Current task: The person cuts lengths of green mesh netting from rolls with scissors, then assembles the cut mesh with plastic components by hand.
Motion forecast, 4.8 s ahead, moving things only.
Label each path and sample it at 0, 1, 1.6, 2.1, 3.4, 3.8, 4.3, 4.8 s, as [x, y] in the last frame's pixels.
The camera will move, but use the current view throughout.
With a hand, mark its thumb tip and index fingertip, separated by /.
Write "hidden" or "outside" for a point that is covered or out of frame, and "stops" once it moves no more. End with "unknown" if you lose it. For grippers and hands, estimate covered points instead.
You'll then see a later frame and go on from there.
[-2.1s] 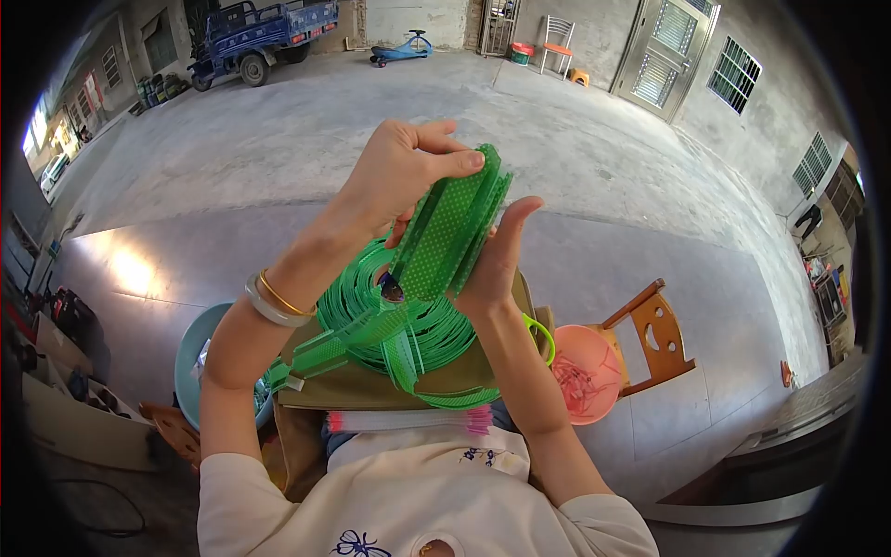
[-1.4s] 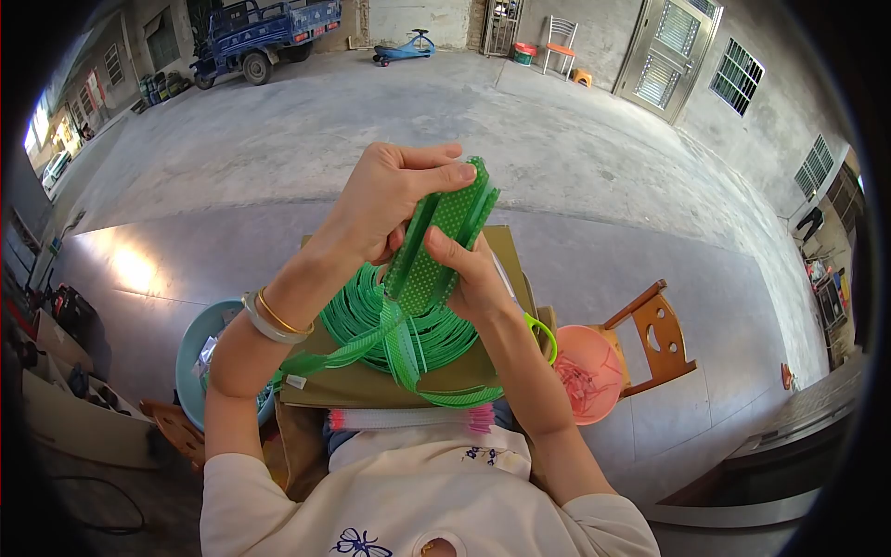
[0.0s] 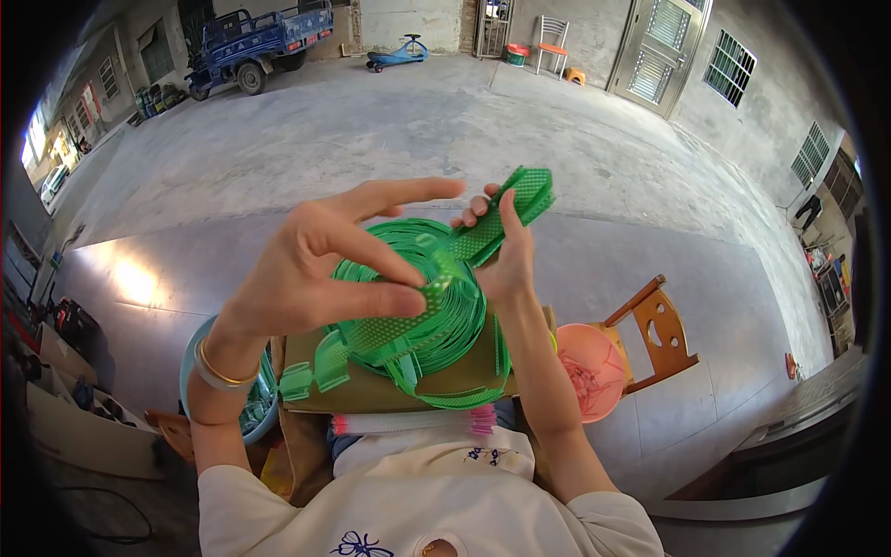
cut length of green mesh ribbon: [498, 223] [493, 220] [527, 249] [445, 293] [426, 280] [418, 298] [432, 312] [472, 276]
left hand: [417, 307]/[427, 293] [440, 213]/[451, 194] [372, 353]/[377, 336] [448, 248]/[454, 235] [406, 228]/[415, 240] [417, 278]/[418, 258] [420, 255]/[432, 227] [434, 333]/[463, 322]
right hand: [514, 193]/[487, 187] [487, 194]/[472, 193] [541, 206]/[535, 202] [477, 244]/[406, 263] [463, 301]/[450, 272] [417, 325]/[432, 276] [435, 315]/[420, 315] [480, 263]/[444, 265]

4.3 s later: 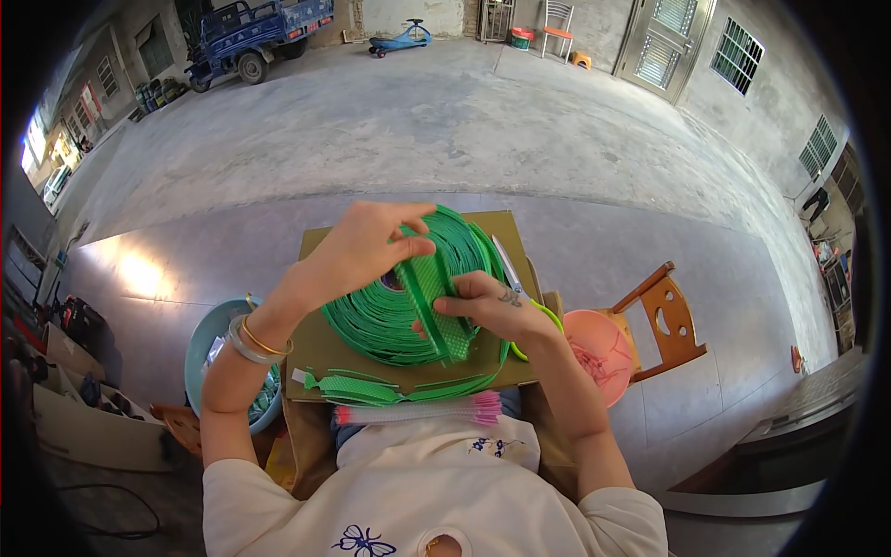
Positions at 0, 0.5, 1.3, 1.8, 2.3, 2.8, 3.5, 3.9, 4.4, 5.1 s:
cut length of green mesh ribbon: [434, 299] [475, 262] [508, 231] [513, 231] [427, 282] [491, 237] [474, 249] [476, 247] [471, 247] [425, 256]
left hand: [420, 241]/[433, 211] [436, 321]/[465, 311] [447, 272]/[447, 241] [467, 278]/[472, 277] [401, 262]/[403, 246] [425, 406]/[424, 394] [404, 430]/[400, 415] [396, 428]/[395, 423] [414, 423]/[416, 416] [395, 269]/[379, 224]
right hand: [437, 302]/[422, 302] [483, 248]/[446, 250] [504, 230]/[477, 221] [502, 238]/[480, 221] [447, 299]/[443, 292] [494, 251]/[480, 267] [477, 259]/[463, 274] [479, 259]/[465, 275] [473, 262]/[461, 279] [434, 267]/[424, 277]

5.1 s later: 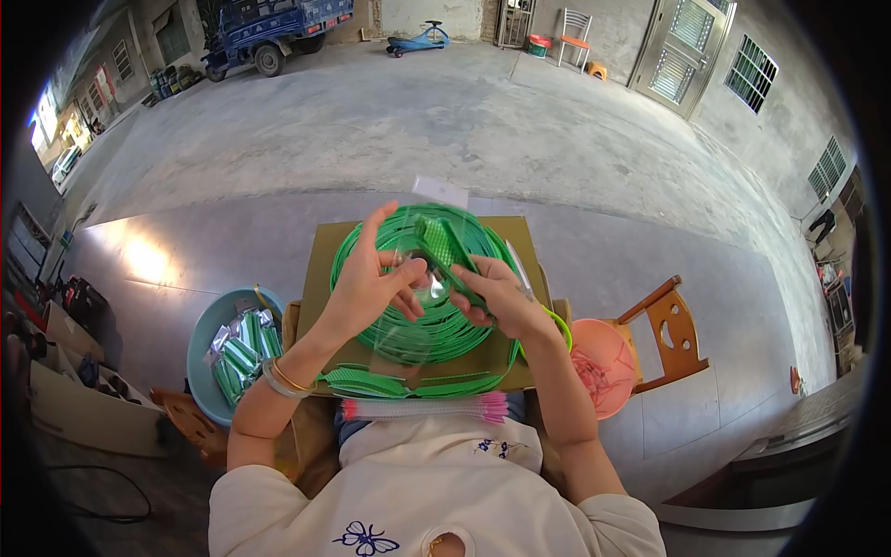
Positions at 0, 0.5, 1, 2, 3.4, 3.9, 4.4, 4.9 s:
cut length of green mesh ribbon: [445, 255] [481, 243] [425, 289] [435, 282] [414, 278] [399, 269] [395, 270] [406, 266]
clear plastic bag with white header: [418, 272] [418, 242] [388, 240] [422, 243] [396, 259] [396, 264] [393, 266] [404, 260]
left hand: [416, 265]/[401, 221] [400, 276]/[411, 251] [397, 263]/[393, 233] [414, 290]/[439, 279] [416, 299]/[434, 281] [431, 329]/[434, 271] [421, 319]/[403, 278] [418, 312]/[398, 277]
right hand: [454, 266]/[443, 276] [477, 247]/[461, 257] [433, 301]/[426, 320] [429, 288]/[426, 305] [444, 312]/[444, 287] [415, 331]/[423, 291] [445, 323]/[442, 311] [448, 329]/[448, 321]

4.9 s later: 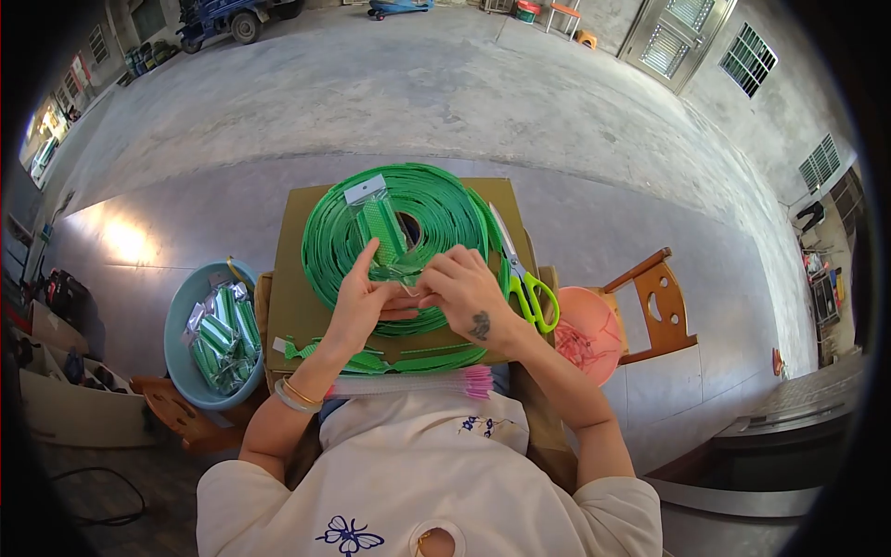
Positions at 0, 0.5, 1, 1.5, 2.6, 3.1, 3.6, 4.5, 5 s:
cut length of green mesh ribbon: [381, 231] [380, 237] [377, 237] [377, 238] [386, 238] hidden hidden hidden [401, 249]
clear plastic bag with white header: [379, 226] [378, 231] [375, 232] [375, 234] [386, 233] hidden hidden hidden [399, 245]
right hand: [428, 300]/[427, 292] [555, 331]/[559, 333] [575, 335]/[578, 336] [569, 337]/[572, 337] [573, 342]/[579, 322] [577, 336]/[575, 331] [571, 343]/[568, 339] [578, 328]/[580, 315] [514, 280]/[513, 258]

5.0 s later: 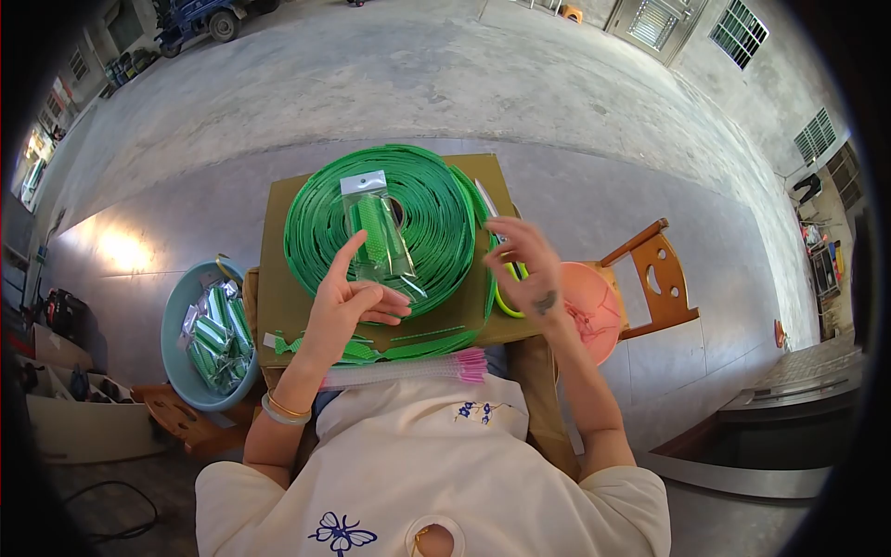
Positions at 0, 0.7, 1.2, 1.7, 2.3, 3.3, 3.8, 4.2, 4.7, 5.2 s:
cut length of green mesh ribbon: [379, 234] [391, 249] [400, 245] [395, 245] [397, 244] [390, 228] [199, 326] hidden hidden hidden
clear plastic bag with white header: [377, 230] [389, 243] [399, 240] [394, 238] [396, 238] [389, 210] [199, 326] hidden hidden hidden
left hand: [378, 286]/[362, 237] [396, 299]/[396, 291] [386, 291]/[379, 291] [388, 290]/[382, 299] [390, 289]/[383, 298] [378, 283]/[382, 289] [187, 329]/[177, 326] [291, 255]/[292, 237] [343, 165]/[396, 199] [286, 186]/[306, 188]
right hand: [500, 258]/[498, 235] [421, 298]/[418, 281] [422, 289]/[427, 292] [422, 287]/[432, 293] [433, 281]/[427, 271] [418, 268]/[413, 275] [508, 225]/[497, 232] [489, 266]/[512, 248] [413, 271]/[426, 252] [373, 407]/[356, 380]

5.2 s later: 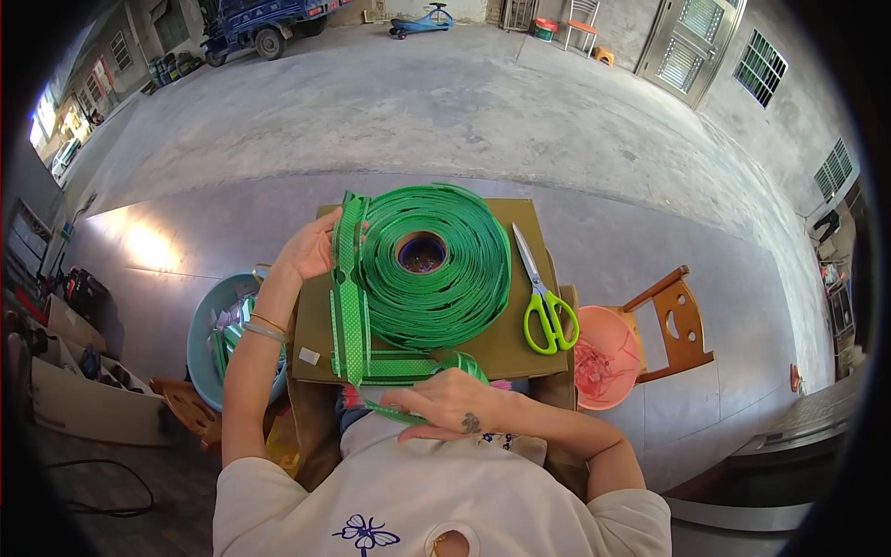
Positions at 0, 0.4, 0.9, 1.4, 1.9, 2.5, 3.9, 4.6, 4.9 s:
scissors with lime green handles: [539, 291] [539, 291] [542, 284] [492, 244] [389, 309] [395, 280] [507, 267] [517, 311] [506, 293]
left hand: [341, 212]/[359, 217] [340, 231]/[346, 221] [308, 205]/[320, 194] [254, 165]/[279, 149] [236, 161]/[262, 146] [212, 181]/[233, 165] [405, 344]/[405, 337] [402, 201]/[408, 203] [416, 228]/[418, 231]
right hand: [409, 423]/[397, 396] [543, 314]/[562, 308] [555, 305]/[570, 311] [567, 254]/[505, 301] [549, 291]/[463, 376] [581, 283]/[486, 339] [607, 275]/[504, 327] [544, 345]/[487, 360] [528, 333]/[476, 347]

